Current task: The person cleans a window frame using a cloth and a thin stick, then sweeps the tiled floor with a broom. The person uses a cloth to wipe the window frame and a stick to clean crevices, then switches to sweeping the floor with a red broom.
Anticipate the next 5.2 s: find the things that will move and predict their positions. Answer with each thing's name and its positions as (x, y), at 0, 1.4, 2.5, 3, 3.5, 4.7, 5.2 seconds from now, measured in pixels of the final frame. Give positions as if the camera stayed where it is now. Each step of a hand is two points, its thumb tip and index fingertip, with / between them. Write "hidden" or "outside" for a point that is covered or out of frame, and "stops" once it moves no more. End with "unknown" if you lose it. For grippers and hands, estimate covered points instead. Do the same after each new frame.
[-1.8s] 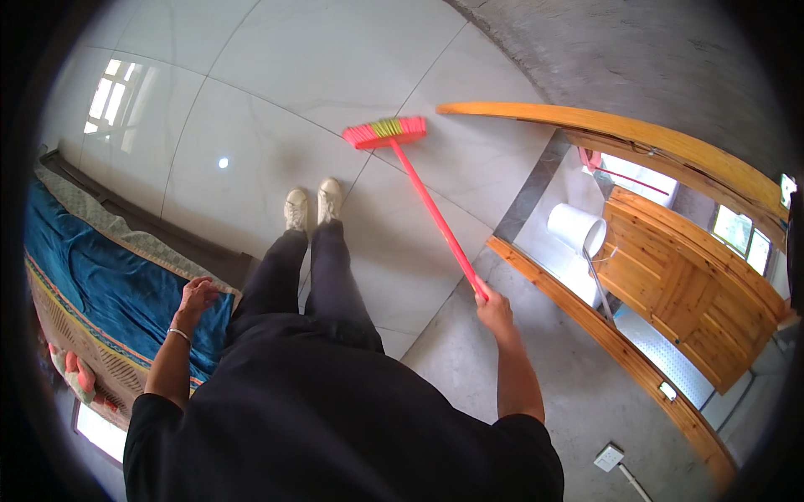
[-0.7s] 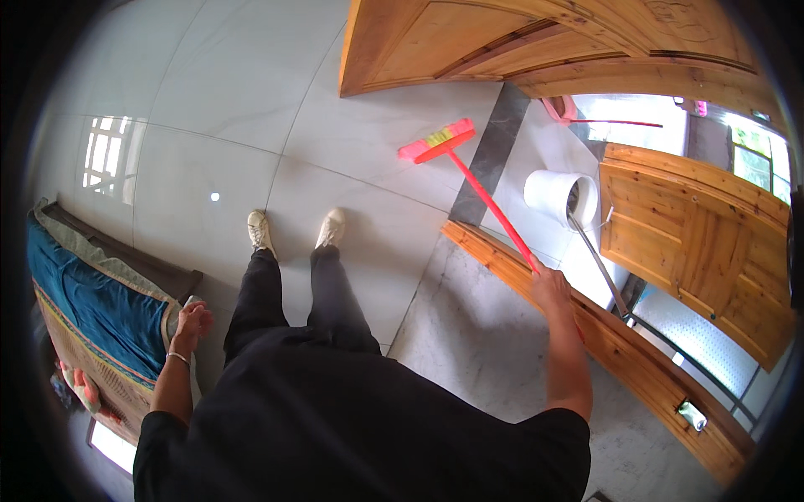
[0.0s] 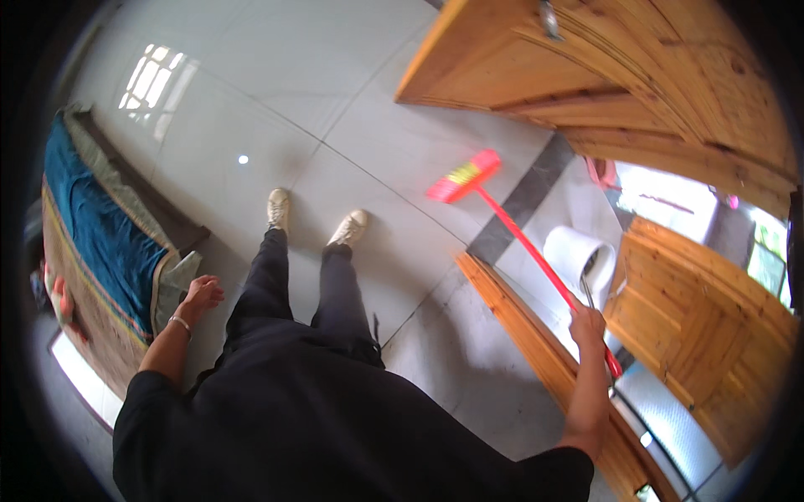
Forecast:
red broom: (523, 241) (313, 161) (289, 119) (207, 29) (114, 67) (90, 62) hidden
left hand: (214, 280)/(218, 280) (181, 261)/(187, 260) (139, 185)/(145, 186) (115, 155)/(120, 155) (123, 216)/(128, 216) (79, 179)/(83, 179) (78, 149)/(81, 148)
right hand: (573, 312)/(570, 294) (376, 267)/(379, 241) (302, 189)/(316, 166) (234, 49)/(239, 38) (146, 22)/(138, 32) unknown

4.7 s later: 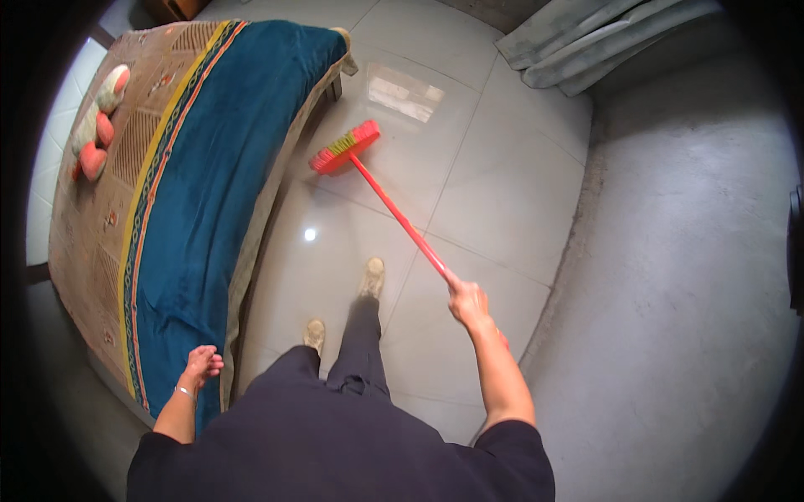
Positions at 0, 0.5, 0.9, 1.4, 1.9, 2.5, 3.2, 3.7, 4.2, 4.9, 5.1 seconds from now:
red broom: (400, 217) (493, 274) (501, 226) (492, 87) (461, 4) outside outside outside outside outside outside
left hand: (211, 348)/(215, 349) (240, 332)/(244, 334) (274, 249)/(270, 260) (333, 73)/(332, 78) (373, 53)/(369, 75) (322, 4)/(324, 14) outside/(332, 13) (347, 1)/(340, 13) (296, 23)/(297, 31) (245, 12)/(238, 19) (236, 3)/(229, 7)
right hand: (456, 292)/(446, 272) (512, 360)/(513, 346) (508, 329)/(518, 311) (536, 144)/(538, 132) (520, 38)/(514, 29) outside outside outside outside outside outside

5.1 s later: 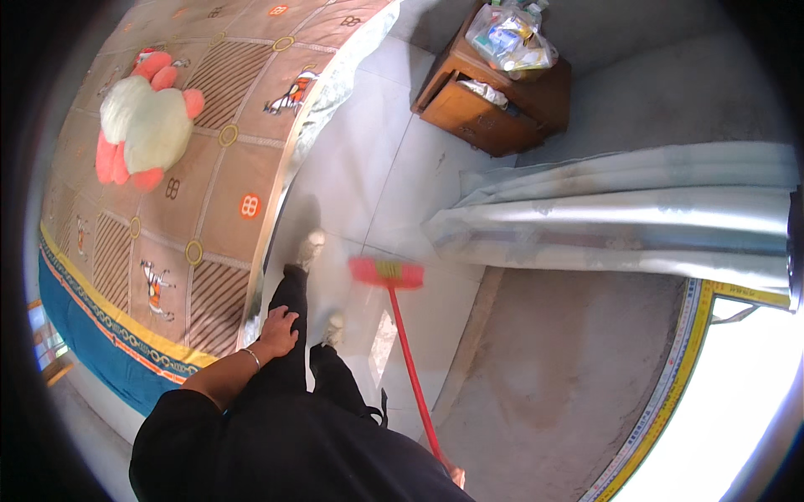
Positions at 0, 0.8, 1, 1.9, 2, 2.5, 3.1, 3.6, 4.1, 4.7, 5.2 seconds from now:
red broom: (410, 361) (382, 212) (402, 311) (423, 244) (434, 211) (393, 289) (402, 87) (384, 220) (404, 238) (406, 350) (405, 406)
left hand: (296, 334)/(296, 316) (291, 273)/(296, 258) (294, 275)/(299, 261) (288, 280)/(288, 273) (284, 278)/(288, 269) (287, 281)/(291, 270) (287, 279)/(288, 268) (296, 273)/(297, 262) (288, 287)/(294, 278) (285, 307)/(286, 300) (400, 260)/(405, 236)
right hand: (438, 463)/(442, 449) (402, 313)/(406, 293) (430, 423)/(432, 409) (430, 351)/(438, 331) (442, 304)/(447, 287) (396, 393)/(402, 381) (401, 136)/(407, 126) (400, 330)/(406, 309) (395, 324)/(403, 307) (396, 441)/(403, 424) (391, 475)/(398, 461)

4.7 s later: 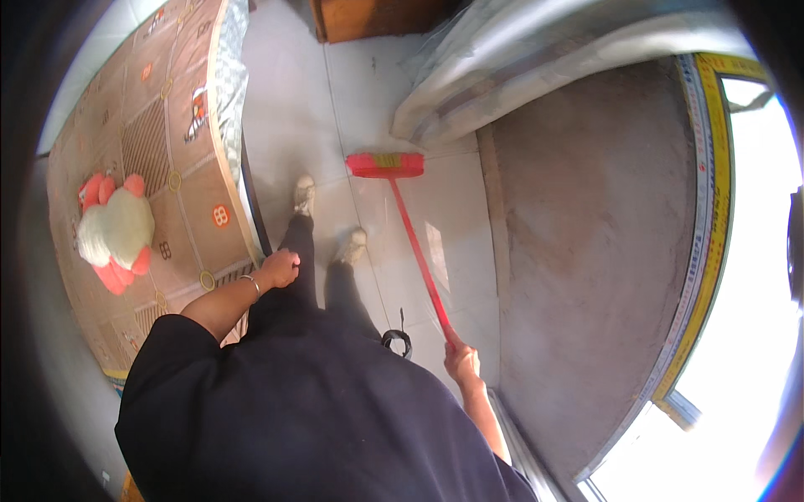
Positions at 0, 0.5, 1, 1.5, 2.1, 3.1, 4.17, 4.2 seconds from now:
red broom: (418, 251) (449, 306) (477, 308) (509, 266) (518, 225) (521, 118) (514, 124) (509, 117)
pale grey-green floral curtain: (553, 56) (553, 56) (553, 56) outside outside outside (258, 43) (253, 49)
left hand: (296, 272)/(295, 265) (348, 174)/(344, 150) (579, 113)/(584, 112) (494, 19)/(505, 8) (513, 8)/outside (213, 28)/(212, 29) (250, 37)/(246, 20) (245, 42)/(240, 26)
right hand: (448, 346)/(449, 326) (463, 382)/(467, 365) (488, 368)/(489, 360) (523, 342)/(524, 327) (546, 317)/(548, 298) (548, 177)/(542, 159) (542, 189)/(538, 168) (539, 180)/(534, 159)

